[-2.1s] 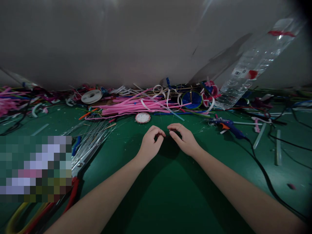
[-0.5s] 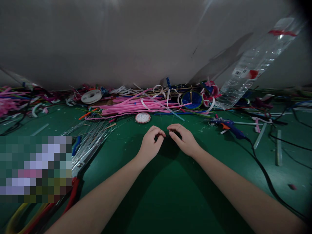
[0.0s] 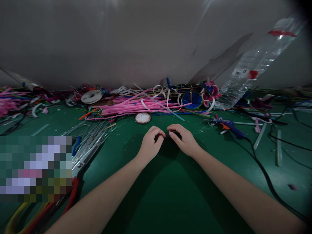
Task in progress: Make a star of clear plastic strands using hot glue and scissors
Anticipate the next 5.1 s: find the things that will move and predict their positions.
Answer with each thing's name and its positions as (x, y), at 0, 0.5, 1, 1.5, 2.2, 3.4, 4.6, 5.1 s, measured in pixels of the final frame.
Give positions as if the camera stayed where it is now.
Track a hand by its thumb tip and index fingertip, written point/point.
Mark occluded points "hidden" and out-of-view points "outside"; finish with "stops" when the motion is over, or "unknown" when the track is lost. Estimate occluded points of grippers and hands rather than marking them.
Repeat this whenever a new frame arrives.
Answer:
right hand: (171, 134)/(167, 130) (171, 134)/(167, 129) (171, 134)/(168, 130) (172, 133)/(168, 130) (175, 131)/(171, 128) (182, 127)/(180, 119) (181, 127)/(179, 119) (193, 122)/(182, 123)

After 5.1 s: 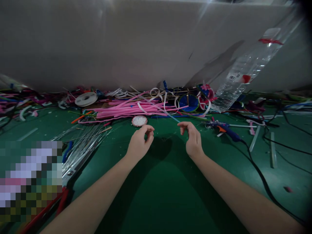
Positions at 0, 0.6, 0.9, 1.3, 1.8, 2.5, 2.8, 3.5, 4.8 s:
left hand: (151, 134)/(154, 131) (160, 145)/(160, 142) (161, 143)/(160, 144) (160, 143)/(160, 144) (160, 143)/(160, 144) (161, 140)/(161, 141) (163, 138)/(163, 136) (164, 136)/(164, 140) (162, 135)/(163, 138)
right hand: (191, 126)/(179, 126) (168, 136)/(165, 133) (167, 136)/(165, 135) (167, 135)/(166, 136) (168, 135)/(166, 136) (169, 133)/(167, 133) (173, 131)/(170, 131) (171, 134)/(168, 133) (168, 137)/(165, 132)

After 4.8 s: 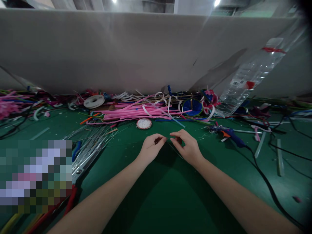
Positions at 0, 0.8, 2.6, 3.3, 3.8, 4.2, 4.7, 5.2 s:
scissors with red and yellow handles: (72, 180) (72, 180) (138, 180) (162, 171) (194, 160) (181, 156) (176, 151) (188, 144)
star of clear plastic strands: (168, 140) (165, 138) (158, 122) (156, 126) (152, 122) (155, 120) (156, 123) (153, 127)
left hand: (166, 138)/(167, 141) (163, 136)/(163, 142) (158, 122)/(155, 126) (155, 125)/(156, 129) (151, 121)/(151, 126) (154, 120)/(153, 121) (156, 123)/(154, 125) (153, 126)/(151, 127)
right hand: (173, 140)/(170, 135) (174, 213)/(177, 211) outside (183, 196)/(175, 181) (199, 180)/(196, 181) (185, 169)/(176, 173) (182, 160)/(176, 169) (179, 159)/(187, 159)

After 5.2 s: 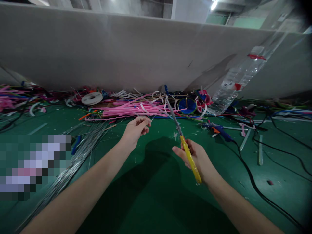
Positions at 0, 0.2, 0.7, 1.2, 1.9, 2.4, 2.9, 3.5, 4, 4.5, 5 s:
scissors with red and yellow handles: (182, 138) (184, 132) (173, 145) (170, 152) (171, 155) (171, 156) (171, 156) (171, 154) (175, 150) (175, 144) (171, 151)
star of clear plastic strands: (151, 122) (147, 128) (140, 138) (135, 144) (134, 147) (134, 148) (133, 148) (133, 147) (135, 143) stops
left hand: (151, 120)/(149, 122) (147, 126)/(147, 128) (139, 139)/(139, 140) (135, 142)/(135, 142) (136, 145)/(135, 148) (137, 145)/(135, 147) (138, 146)/(135, 146) (136, 146)/(133, 147) (135, 141)/(134, 143) (135, 141)/(135, 141) (134, 141)/(132, 140)
right hand: (173, 148)/(180, 149) (178, 139)/(182, 139) (169, 158)/(177, 147) (168, 161)/(176, 149) (173, 159)/(177, 151) (173, 159)/(177, 151) (173, 158)/(178, 152) (175, 155)/(180, 152) (175, 155)/(182, 153) (170, 153)/(179, 146) (170, 157)/(178, 147)

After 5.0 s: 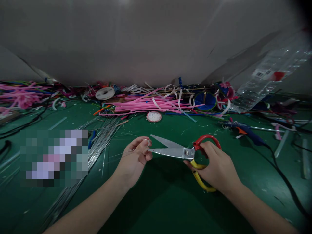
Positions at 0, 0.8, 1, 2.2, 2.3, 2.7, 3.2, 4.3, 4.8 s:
scissors with red and yellow handles: (190, 154) (192, 157) (192, 157) (196, 152) (196, 149) (196, 148) (192, 157) (187, 156) (187, 156)
left hand: (149, 141)/(147, 140) (147, 145)/(147, 144) (147, 144)/(147, 144) (148, 142)/(146, 142) (148, 142)/(147, 143) (148, 144)/(148, 143) (147, 145)/(146, 149) (144, 139)/(142, 138) (145, 140)/(144, 132)
right hand: (189, 161)/(198, 150) (197, 159)/(202, 156) (197, 158)/(203, 156) (200, 155)/(204, 153) (196, 155)/(204, 151) (191, 157)/(203, 149) (198, 157)/(203, 154) (187, 164)/(198, 157) (186, 165)/(197, 159)

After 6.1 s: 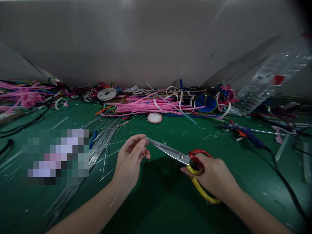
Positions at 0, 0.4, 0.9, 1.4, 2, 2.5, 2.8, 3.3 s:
right hand: (184, 171)/(197, 167) (183, 171)/(197, 167) (183, 170)/(194, 164) (184, 168)/(194, 157) (183, 171)/(194, 161) (183, 172)/(194, 162) (183, 173)/(196, 166) (183, 173)/(197, 168)

